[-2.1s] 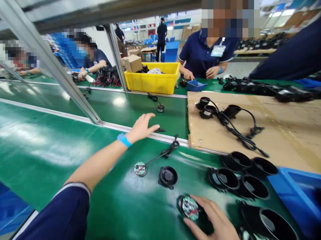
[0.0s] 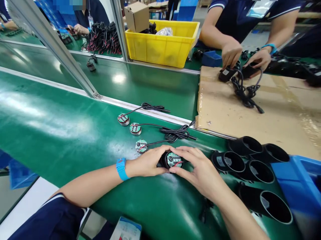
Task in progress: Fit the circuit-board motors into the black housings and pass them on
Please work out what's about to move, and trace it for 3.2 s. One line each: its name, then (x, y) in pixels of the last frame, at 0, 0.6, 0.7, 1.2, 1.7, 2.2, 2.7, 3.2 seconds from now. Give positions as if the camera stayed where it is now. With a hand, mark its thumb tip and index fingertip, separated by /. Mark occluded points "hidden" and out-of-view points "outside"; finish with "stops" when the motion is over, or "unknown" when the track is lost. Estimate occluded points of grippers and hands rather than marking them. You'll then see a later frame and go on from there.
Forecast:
circuit-board motor with cable: (174, 159) (178, 179) (179, 178) (183, 185) (185, 195) (183, 192) (256, 165) (181, 187)
round black housing: (166, 159) (181, 181) (176, 177) (184, 186) (183, 195) (180, 192) (249, 164) (179, 188)
left hand: (172, 174)/(177, 151) (186, 204)/(188, 165) (185, 205)/(190, 172) (186, 208)/(194, 173) (185, 214)/(195, 180) (166, 233)/(194, 162) (178, 183)/(186, 155) (185, 205)/(191, 175)
right hand: (172, 167)/(170, 149) (226, 214)/(241, 194) (233, 222)/(249, 201) (232, 224)/(246, 201) (227, 223)/(240, 199) (198, 216)/(215, 185) (241, 179)/(257, 154) unknown

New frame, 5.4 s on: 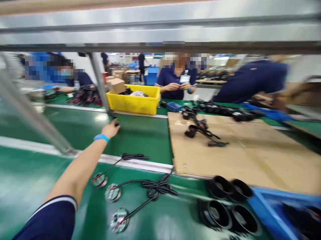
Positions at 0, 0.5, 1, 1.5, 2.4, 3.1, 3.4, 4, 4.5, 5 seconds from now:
circuit-board motor with cable: (115, 123) (128, 169) outside outside outside outside outside outside outside outside
round black housing: (216, 214) (216, 214) (216, 214) (216, 214) (163, 239) outside outside outside outside outside

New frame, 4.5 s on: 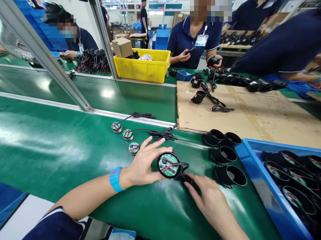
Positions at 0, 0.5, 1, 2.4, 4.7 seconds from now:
circuit-board motor with cable: (128, 135) (128, 135) (128, 135) (128, 135) (176, 184)
circuit-board motor with cable: (169, 165) (182, 171) (185, 174) (202, 146) (201, 98)
round black housing: (169, 166) (178, 171) (179, 174) (195, 147) (200, 100)
left hand: (172, 181)/(171, 152) (181, 190)/(180, 160) (185, 190)/(185, 163) (197, 160)/(196, 136) (183, 206)/(178, 174)
right hand: (188, 184)/(189, 171) (217, 203)/(212, 198) (218, 202)/(213, 196) unknown

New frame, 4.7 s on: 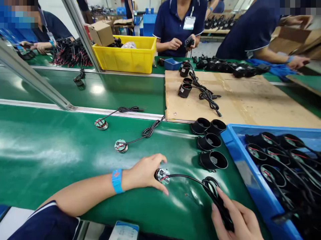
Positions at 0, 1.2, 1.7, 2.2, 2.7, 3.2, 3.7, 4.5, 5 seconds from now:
circuit-board motor with cable: (162, 176) (232, 203) (190, 173) (178, 171) (164, 155) (165, 155) (161, 164) (166, 173) (168, 156)
round black housing: (213, 161) (214, 159) (173, 170) (170, 169) (161, 155) (162, 156) (164, 167) (164, 173) (167, 156)
left hand: (170, 195)/(166, 166) (221, 181)/(209, 150) (178, 194)/(180, 166) (177, 190)/(182, 165) (170, 174)/(170, 149) (166, 173)/(167, 146) (164, 182)/(166, 152) (157, 191)/(159, 141) (144, 187)/(145, 141)

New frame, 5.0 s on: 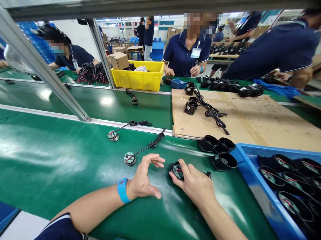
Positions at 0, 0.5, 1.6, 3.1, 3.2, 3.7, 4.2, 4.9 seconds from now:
circuit-board motor with cable: (179, 171) (191, 172) (191, 100) hidden hidden hidden hidden hidden
circuit-board motor with cable: (134, 101) (134, 101) (134, 101) (162, 196) (170, 217) hidden hidden (175, 214)
round black housing: (177, 171) (187, 172) (190, 102) hidden hidden hidden hidden hidden
round black housing: (208, 143) (208, 143) (208, 143) (208, 143) (208, 143) (208, 143) (204, 147) (171, 191)
left hand: (157, 201)/(157, 154) (154, 201)/(156, 154) (156, 123)/(153, 112) (164, 227)/(162, 157) outside/(166, 163) (213, 184)/(204, 149) (204, 161)/(205, 138) (171, 209)/(180, 172)
right hand: (176, 170)/(184, 160) (179, 168)/(188, 158) (188, 103)/(195, 101) (169, 211)/(170, 178) (171, 218)/(173, 187) outside (264, 235)/(273, 219) (182, 207)/(178, 188)

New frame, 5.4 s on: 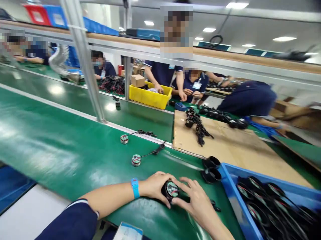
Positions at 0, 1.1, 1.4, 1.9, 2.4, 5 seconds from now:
circuit-board motor with cable: (172, 189) (200, 189) (196, 187) (195, 194) (201, 169) (194, 123)
round black housing: (169, 190) (188, 189) (186, 188) (183, 194) (189, 170) (194, 127)
left hand: (173, 215)/(177, 182) (193, 206)/(196, 182) (192, 206)/(194, 182) (190, 212)/(193, 187) (194, 186)/(197, 166) (155, 123)/(153, 114)
right hand: (177, 201)/(176, 182) (209, 218)/(205, 208) (206, 213)/(203, 206) (205, 211)/(203, 206) (235, 210)/(226, 195) (191, 128)/(196, 123)

